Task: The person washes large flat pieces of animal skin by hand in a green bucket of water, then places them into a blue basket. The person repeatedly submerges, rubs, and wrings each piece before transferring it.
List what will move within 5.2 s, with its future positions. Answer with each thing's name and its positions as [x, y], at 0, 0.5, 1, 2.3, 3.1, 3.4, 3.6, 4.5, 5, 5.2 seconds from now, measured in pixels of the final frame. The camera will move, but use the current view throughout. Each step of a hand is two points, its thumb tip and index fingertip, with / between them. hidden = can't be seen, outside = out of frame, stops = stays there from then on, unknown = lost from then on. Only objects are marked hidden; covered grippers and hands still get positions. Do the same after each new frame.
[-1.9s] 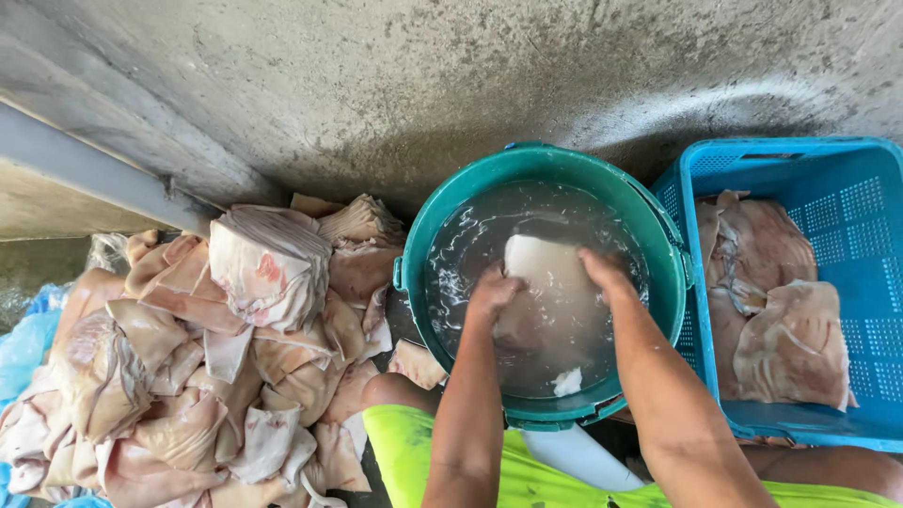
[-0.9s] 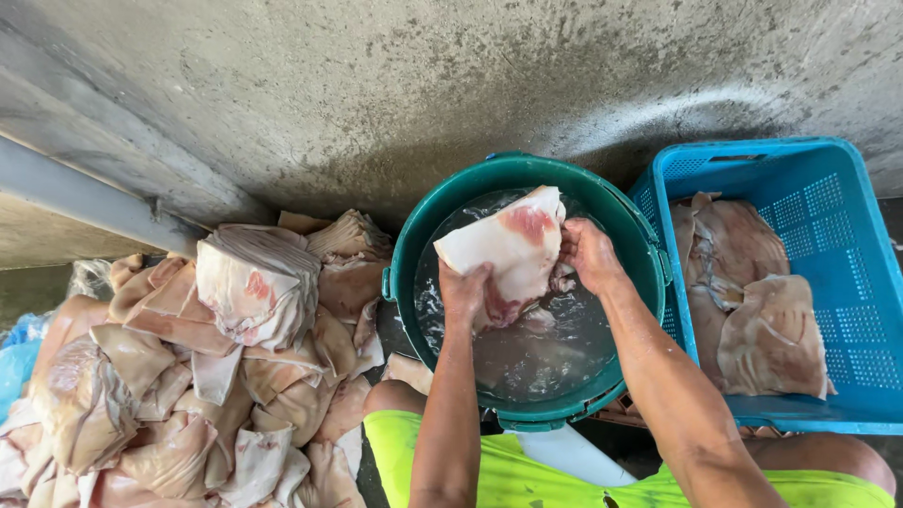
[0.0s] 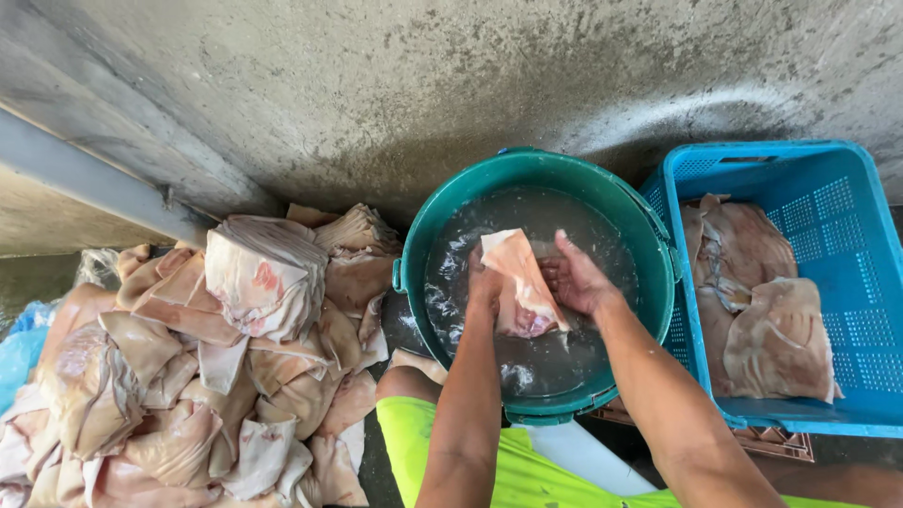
flat pinkish-tan piece of animal skin: [522, 279] [511, 321] [520, 278] [496, 246] [526, 250] [523, 283] [526, 284] [521, 275] [527, 272] [521, 253]
left hand: [503, 255]/[487, 243] [511, 251]/[487, 248] [499, 253]/[518, 254] [485, 258]/[508, 250] [510, 259]/[498, 251] [519, 286]/[490, 261] [510, 282]/[496, 268] [487, 259]/[487, 281] [510, 278]/[497, 275] [510, 265]/[498, 254]
right hand: [557, 236]/[527, 264] [532, 250]/[500, 267] [587, 226]/[562, 241] [499, 273]/[494, 249] [567, 230]/[584, 236] [518, 272]/[531, 243] [519, 270]/[526, 250] [544, 251]/[549, 249] [542, 261]/[552, 251] [550, 236]/[556, 234]

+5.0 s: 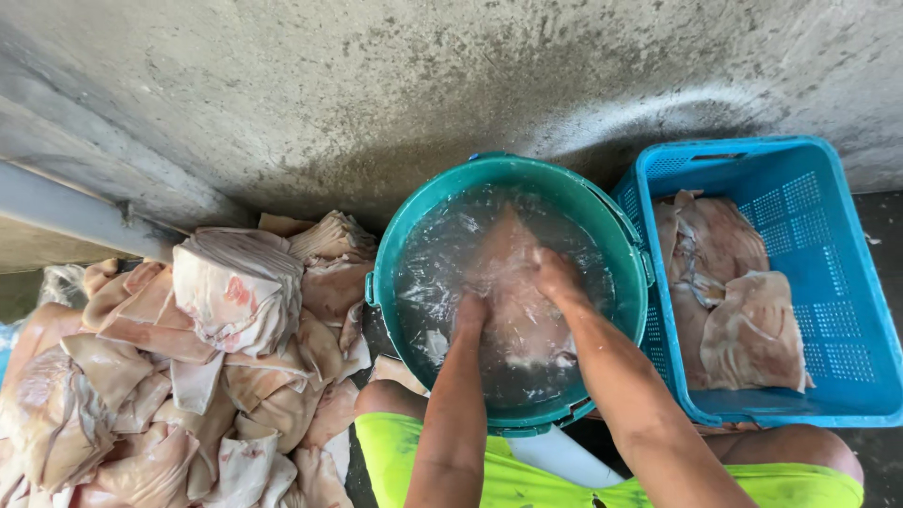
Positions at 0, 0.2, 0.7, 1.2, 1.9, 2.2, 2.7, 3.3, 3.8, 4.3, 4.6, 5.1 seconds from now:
flat pinkish-tan piece of animal skin: [511, 275] [504, 257] [516, 217] [509, 269] [564, 208] [550, 221] [552, 223] [553, 222] [705, 185] [718, 303] [694, 330] [695, 336]
left hand: [494, 282]/[481, 279] [493, 269]/[480, 258] [492, 250]/[479, 242] [482, 279]/[466, 265] [506, 238]/[495, 232] [504, 255]/[490, 258] [505, 255]/[487, 261] [507, 253]/[490, 262] [634, 233]/[610, 197] [672, 309]/[665, 274] [646, 332]/[645, 278] [684, 321]/[685, 260]
right hand: [525, 264]/[535, 253] [531, 239]/[537, 237] [526, 244]/[555, 222] [532, 271]/[534, 256] [596, 234]/[606, 227] [582, 244]/[596, 247] [580, 241]/[592, 242] [582, 242]/[592, 242] [739, 222]/[755, 219] [749, 325]/[754, 320] [716, 345]/[718, 335] [719, 337]/[724, 312]

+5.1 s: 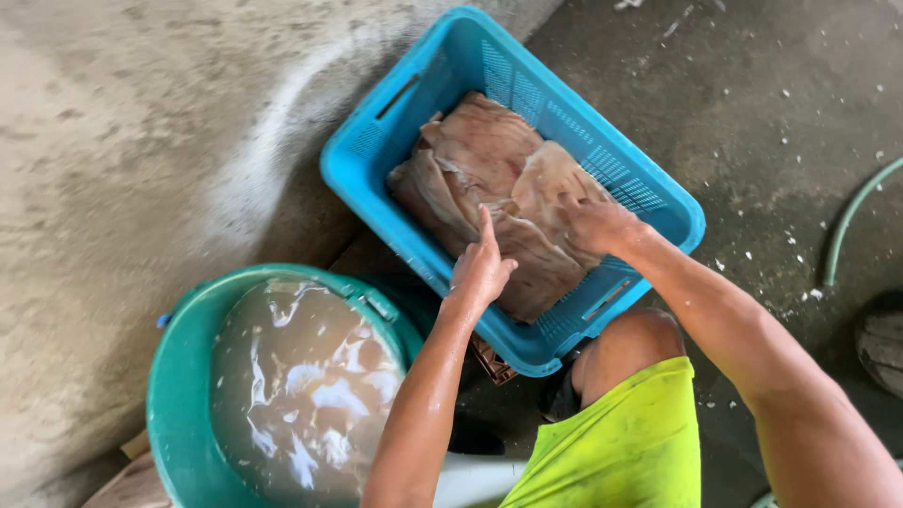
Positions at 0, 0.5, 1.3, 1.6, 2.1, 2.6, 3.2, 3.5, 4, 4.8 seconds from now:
whitish piece of animal skin with red patch: hidden hidden [348, 367] [319, 378] [227, 385] [231, 379] [221, 386] [220, 388] [236, 366] [227, 394]
folded pink and white piece of animal skin: hidden hidden [403, 346] [382, 362] [317, 401] [315, 401] [295, 396] [297, 400] [320, 405] [371, 300]
left hand: [513, 266]/[472, 205] [304, 367]/[281, 341] [323, 383]/[324, 379] [290, 396]/[286, 386] [256, 421]/[267, 399] [269, 407]/[254, 401] [248, 421]/[253, 411] [243, 431]/[242, 406] [266, 407]/[256, 396] [228, 442]/[231, 426]
right hand: [566, 233]/[557, 202] [340, 339]/[334, 302] [367, 320]/[374, 304] [340, 360]/[347, 338] [310, 381]/[302, 355] [296, 403]/[305, 339] [321, 413]/[275, 339] [324, 410]/[281, 334] [297, 417]/[300, 341] [356, 311]/[344, 274]

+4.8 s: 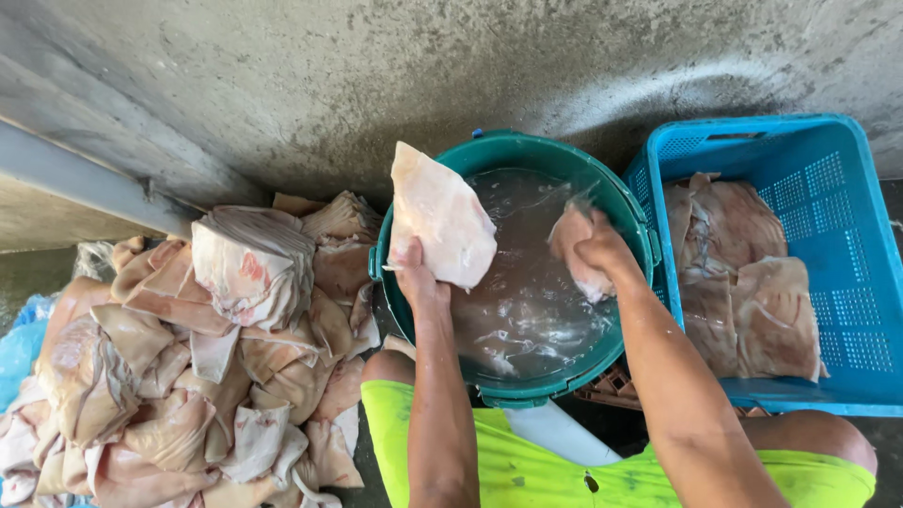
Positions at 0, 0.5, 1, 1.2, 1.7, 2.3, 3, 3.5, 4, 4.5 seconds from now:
whitish piece of animal skin with red patch: [439, 219] [463, 238] [454, 243] [454, 243] [454, 243] hidden hidden hidden hidden hidden
folded pink and white piece of animal skin: [580, 248] [547, 263] [503, 253] [498, 260] [513, 262] [513, 264] [533, 273] [550, 280] [544, 256] [545, 277]
left hand: [426, 244]/[418, 240] [503, 262]/[490, 242] [501, 242]/[500, 239] [497, 241]/[500, 240] [516, 266]/[518, 251] [510, 268]/[515, 250] [531, 285]/[535, 260] [541, 290]/[543, 266] [558, 291]/[528, 226] [551, 283]/[550, 223]
right hand: [568, 245]/[576, 218] [549, 246]/[547, 246] [507, 261]/[525, 224] [503, 268]/[508, 240] [518, 253]/[524, 242] [522, 262]/[511, 236] [547, 262]/[536, 235] [570, 258]/[561, 239] [552, 281]/[563, 224] [554, 286]/[569, 239]

